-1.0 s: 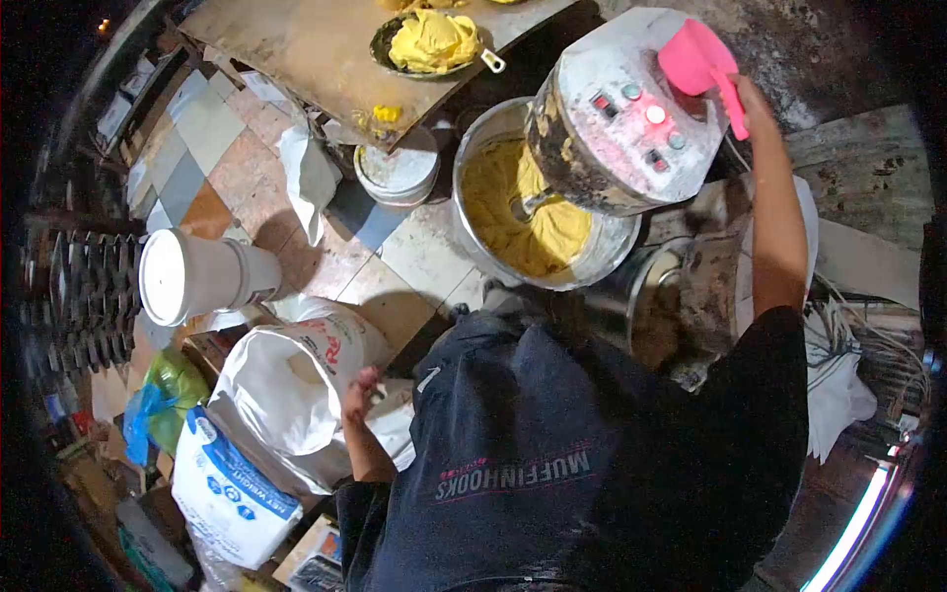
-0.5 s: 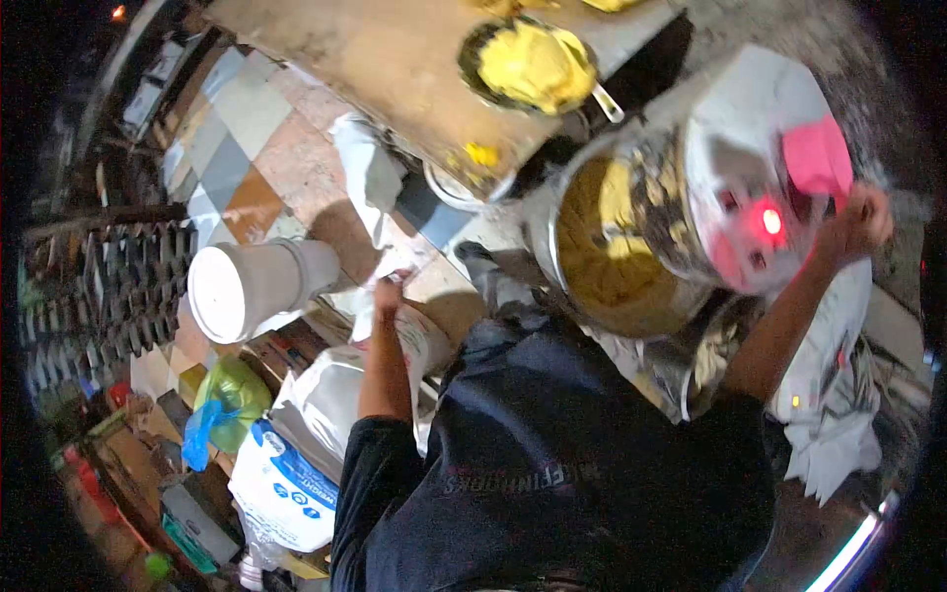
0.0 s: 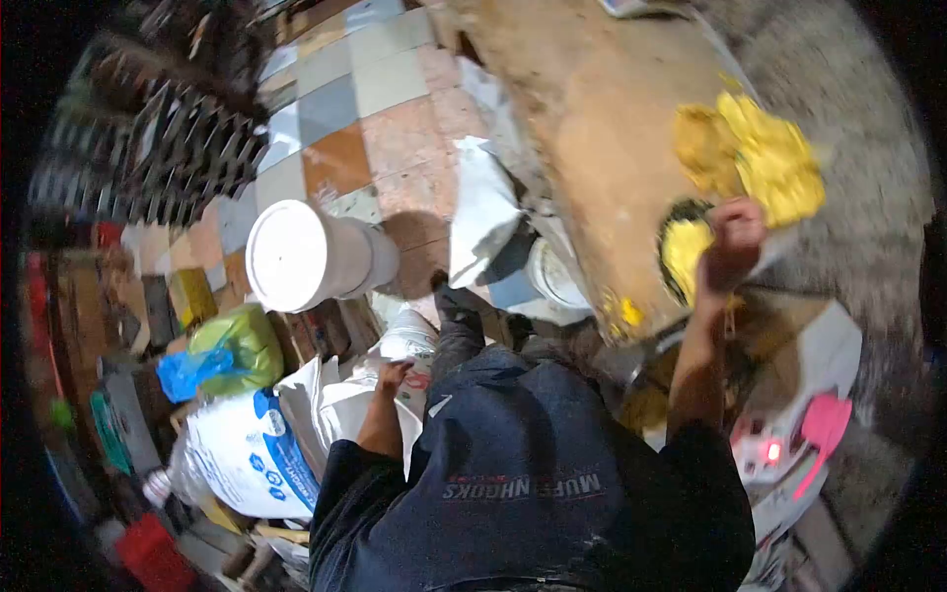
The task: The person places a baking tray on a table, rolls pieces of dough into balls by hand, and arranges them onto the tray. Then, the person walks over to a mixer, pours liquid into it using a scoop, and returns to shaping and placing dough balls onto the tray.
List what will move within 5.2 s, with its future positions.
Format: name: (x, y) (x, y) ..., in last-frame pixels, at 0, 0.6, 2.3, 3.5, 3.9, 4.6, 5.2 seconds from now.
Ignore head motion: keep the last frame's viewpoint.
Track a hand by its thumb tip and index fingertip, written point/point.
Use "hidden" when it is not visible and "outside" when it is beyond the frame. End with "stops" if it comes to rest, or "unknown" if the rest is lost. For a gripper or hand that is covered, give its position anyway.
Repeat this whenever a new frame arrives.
left hand: (409, 355)/(411, 357) (359, 178)/(361, 182) (286, 16)/(288, 23) outside outside outside outside
right hand: (719, 219)/(721, 221) (411, 70)/(413, 60) outside outside outside outside outside

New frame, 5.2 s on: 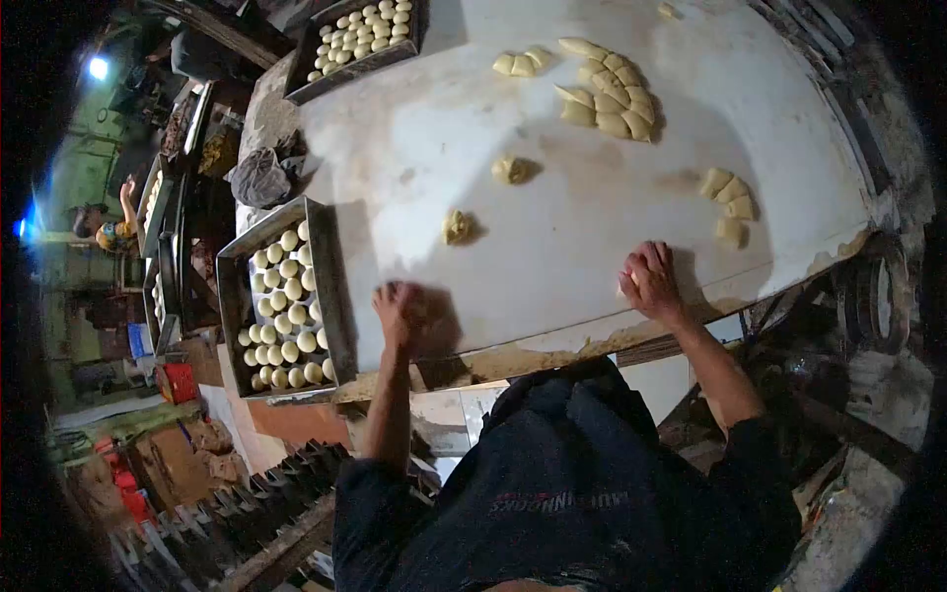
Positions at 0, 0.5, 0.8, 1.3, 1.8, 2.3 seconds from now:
pale dough piece: (633, 278) (619, 244) (611, 243) (598, 242) (576, 250) (551, 259)
left hand: (427, 296)/(415, 284) (453, 309)/(451, 299) (449, 297)/(450, 290) (440, 295)/(443, 281) (384, 304)/(386, 292) (472, 290)/(477, 288)
right hand: (627, 262)/(635, 254) (607, 242)/(607, 233) (602, 254)/(601, 249) (585, 235)/(589, 231) (385, 286)/(396, 290) (531, 249)/(543, 246)

